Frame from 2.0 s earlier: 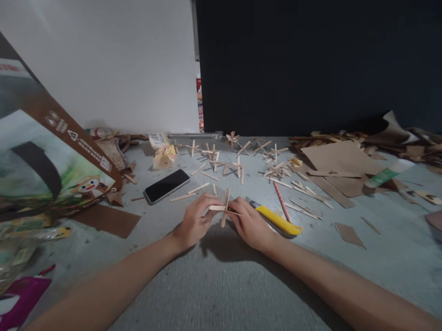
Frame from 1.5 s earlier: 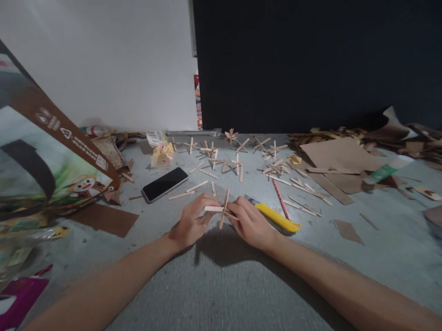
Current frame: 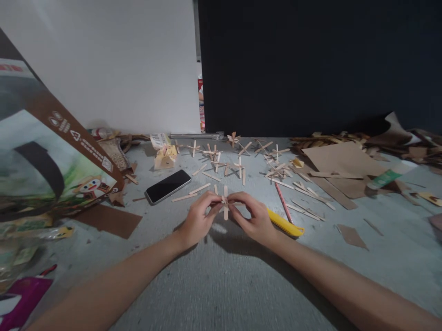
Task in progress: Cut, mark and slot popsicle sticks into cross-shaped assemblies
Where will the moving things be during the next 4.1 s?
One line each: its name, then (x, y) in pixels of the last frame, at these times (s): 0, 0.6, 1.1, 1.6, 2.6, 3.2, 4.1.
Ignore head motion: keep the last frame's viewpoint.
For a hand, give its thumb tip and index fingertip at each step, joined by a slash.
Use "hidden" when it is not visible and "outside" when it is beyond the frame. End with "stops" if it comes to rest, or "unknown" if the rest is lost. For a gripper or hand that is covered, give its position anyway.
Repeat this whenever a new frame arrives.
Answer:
popsicle stick cross assembly: (226, 202) (224, 202) (224, 201) (223, 202) (225, 206) (226, 213) (225, 214)
left hand: (224, 204)/(224, 205) (222, 203)/(227, 203) (222, 204)/(229, 199) (222, 201)/(224, 191) (224, 205)/(222, 209) (225, 208)/(224, 215) (226, 208)/(223, 215)
right hand: (231, 207)/(226, 201) (227, 206)/(228, 203) (228, 204)/(229, 200) (228, 205)/(227, 208) (226, 213)/(226, 209) (226, 220)/(226, 225) (225, 220)/(222, 225)

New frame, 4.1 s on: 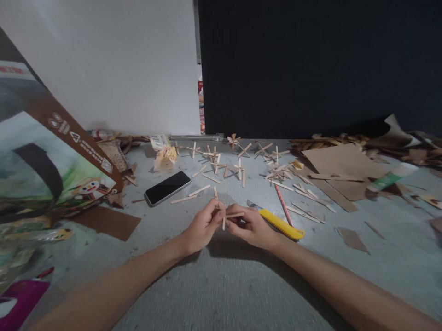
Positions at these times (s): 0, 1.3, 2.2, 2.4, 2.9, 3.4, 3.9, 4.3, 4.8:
popsicle stick cross assembly: (224, 216) (223, 213) (222, 212) (223, 214) (222, 212) (222, 205) (224, 205) (227, 202) (233, 184)
left hand: (225, 210)/(222, 217) (226, 207)/(220, 214) (223, 205)/(219, 211) (224, 207)/(220, 213) (221, 203)/(218, 211) (221, 199)/(217, 205) (224, 202)/(220, 206) (221, 199)/(219, 201) (213, 195)/(211, 198)
right hand: (224, 222)/(222, 227) (222, 220)/(223, 226) (224, 218)/(222, 228) (225, 219)/(219, 229) (224, 218)/(224, 229) (226, 213)/(230, 224) (230, 210)/(229, 208) (234, 204)/(231, 204) (238, 191)/(235, 191)

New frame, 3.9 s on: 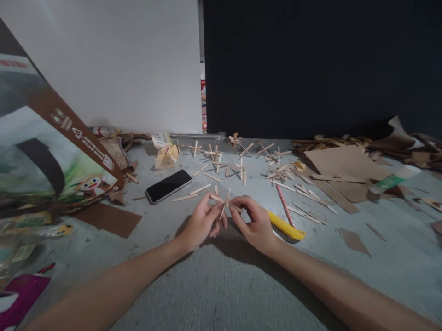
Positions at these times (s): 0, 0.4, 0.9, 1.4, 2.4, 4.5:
popsicle stick cross assembly: (225, 204) (228, 201) (234, 184) (260, 160) (261, 152) (255, 158)
left hand: (225, 201)/(221, 205) (223, 197)/(220, 199) (214, 193)/(213, 196) (219, 197)/(216, 197) (217, 198)/(217, 196) (217, 202)/(217, 199)
right hand: (232, 209)/(231, 207) (235, 203)/(232, 203) (239, 190)/(236, 190) (255, 159)/(256, 159) (253, 151)/(257, 148) outside

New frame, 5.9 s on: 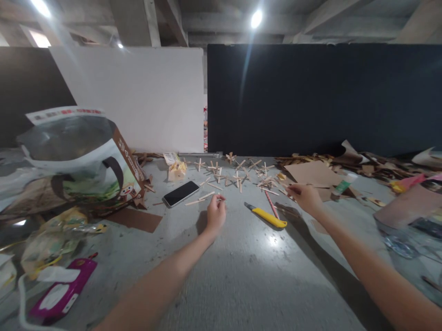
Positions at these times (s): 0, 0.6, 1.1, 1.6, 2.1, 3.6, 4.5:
wooden popsicle stick: (195, 202) (195, 202) (195, 202) (204, 197) (249, 206) (250, 224) (255, 221)
left hand: (222, 204)/(224, 201) (224, 207)/(228, 202) (187, 208)/(188, 206) (198, 203)/(197, 205) (240, 207)/(237, 210) (255, 221)/(249, 230) (255, 218)/(250, 227)
right hand: (287, 190)/(284, 194) (276, 193)/(274, 194) (273, 207)/(265, 211) (274, 207)/(267, 214) (272, 220)/(261, 225) (267, 224)/(260, 235) (268, 223)/(260, 227)

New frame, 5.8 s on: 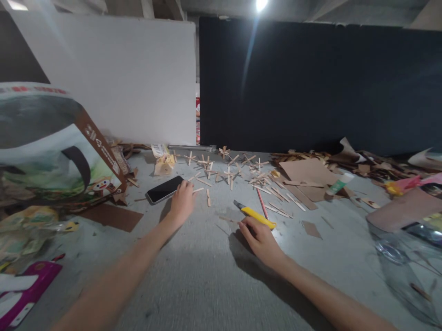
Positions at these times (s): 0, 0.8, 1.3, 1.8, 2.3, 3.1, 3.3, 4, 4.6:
wooden popsicle stick: (235, 221) (243, 207) (249, 198) (249, 198) (249, 198) (249, 198) (249, 198) (245, 200) (244, 199)
wooden popsicle stick: (197, 190) (198, 189) (202, 191) (201, 191) (202, 188) (202, 190) (203, 191) (214, 206) (218, 207)
yellow utility knife: (256, 215) (263, 205) (272, 197) stops
red pencil: (262, 203) (258, 196) (266, 190) stops
left hand: (196, 193)/(197, 191) (196, 191)/(200, 190) (198, 194)/(205, 195) (197, 196)/(202, 197) (199, 194)/(202, 195) (201, 197)/(205, 182) (203, 198)/(206, 182) (214, 213)/(224, 200) (209, 200)/(215, 198)
right hand: (238, 222)/(241, 234) (251, 210)/(248, 215) (255, 206)/(252, 203) (258, 207)/(255, 200) (256, 207)/(252, 202) (255, 209)/(250, 203) (255, 209)/(249, 200) (250, 211)/(242, 204) (251, 211)/(242, 205)

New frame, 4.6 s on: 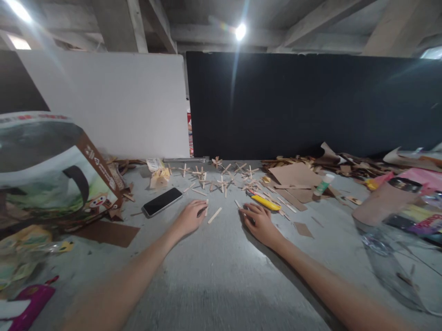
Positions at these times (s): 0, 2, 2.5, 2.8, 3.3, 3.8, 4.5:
yellow utility knife: (264, 201) (264, 201) (264, 201) (258, 198) (255, 208) (255, 208) (252, 210)
red pencil: (260, 195) (260, 195) (260, 195) (260, 196) (261, 197) (261, 197) (269, 190)
left hand: (205, 210)/(211, 208) (198, 206)/(202, 203) (210, 215)/(216, 211) (213, 219)/(219, 216) (214, 219)/(217, 218) (213, 223)/(218, 212) (214, 220)/(220, 213)

